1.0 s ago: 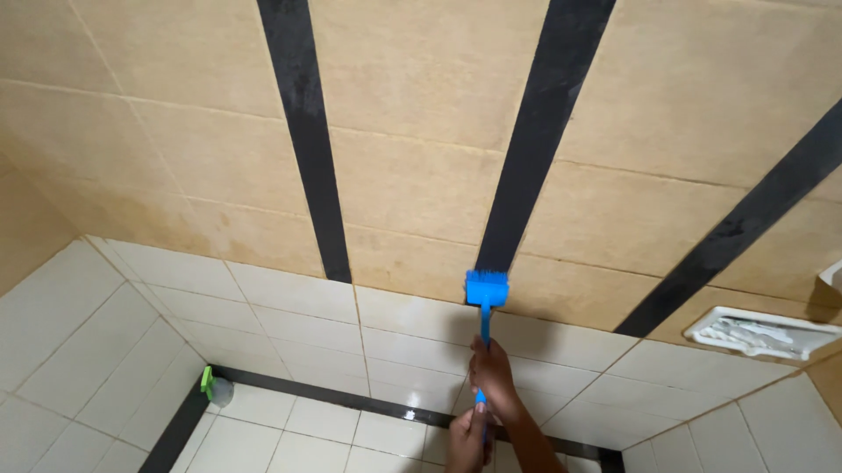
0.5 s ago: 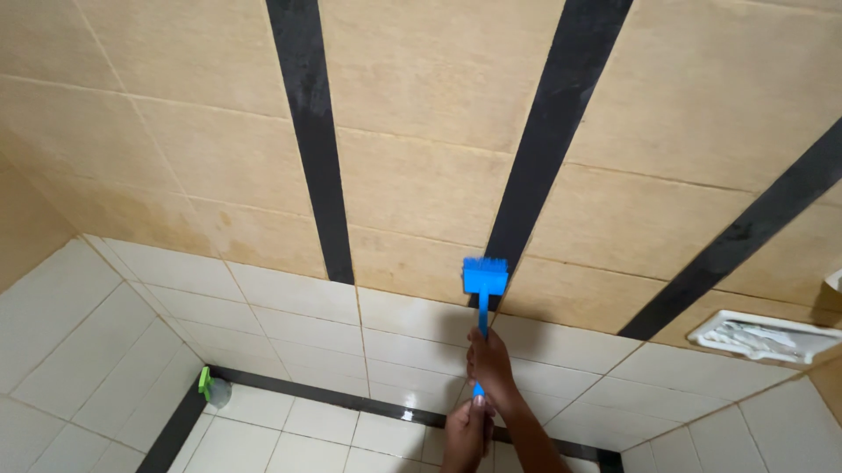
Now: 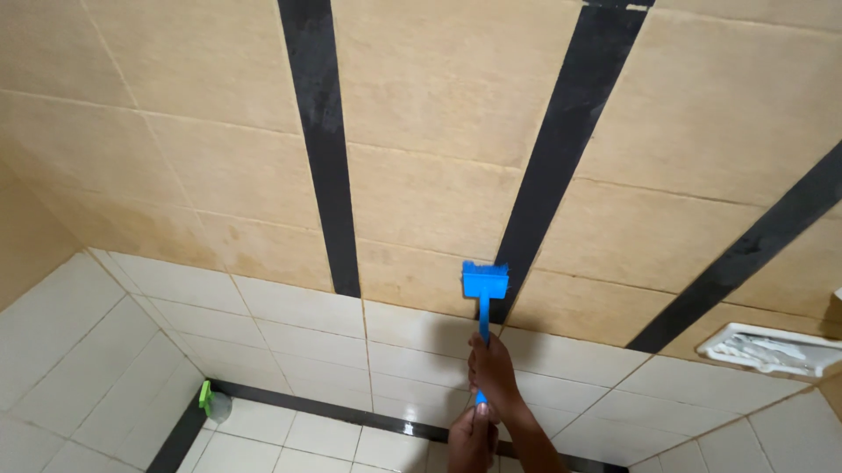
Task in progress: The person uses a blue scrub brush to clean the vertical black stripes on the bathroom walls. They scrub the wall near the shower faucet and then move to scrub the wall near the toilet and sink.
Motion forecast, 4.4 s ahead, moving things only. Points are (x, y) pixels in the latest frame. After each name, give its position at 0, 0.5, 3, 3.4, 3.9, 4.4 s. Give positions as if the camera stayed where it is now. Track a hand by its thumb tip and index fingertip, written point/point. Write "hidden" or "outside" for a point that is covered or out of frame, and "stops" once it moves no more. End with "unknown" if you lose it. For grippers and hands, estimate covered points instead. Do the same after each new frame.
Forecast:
blue scrub brush: (484, 309) (473, 313) (440, 288) (440, 303) (426, 300) (409, 288)
right hand: (475, 334)/(470, 347) (462, 338)/(458, 349) (431, 313)/(424, 324) (428, 319)/(420, 331) (415, 320)/(409, 330) (397, 313)/(390, 320)

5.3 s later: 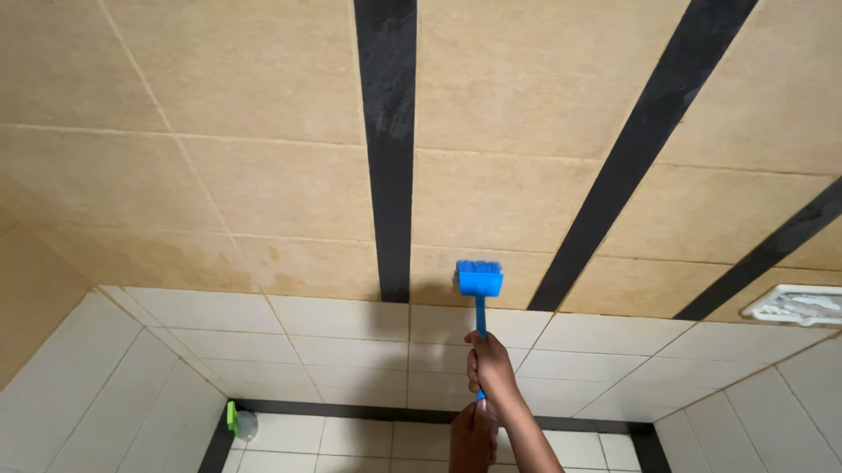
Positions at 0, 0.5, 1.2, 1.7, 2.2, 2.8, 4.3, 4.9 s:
blue scrub brush: (480, 307) (472, 318) (455, 318) (446, 300) (434, 278) (431, 286) (396, 284) (413, 291)
left hand: (480, 399)/(491, 421) (472, 408)/(482, 427) (460, 406)/(471, 425) (449, 395)/(456, 412) (434, 377)/(444, 391) (431, 380)/(443, 396) (393, 375)/(404, 391) (403, 385)/(414, 404)
right hand: (475, 336)/(467, 342) (465, 346)/(461, 354) (451, 342)/(445, 353) (439, 328)/(432, 338) (426, 307)/(418, 319) (424, 312)/(417, 324) (387, 310)/(381, 322) (402, 314)/(394, 327)

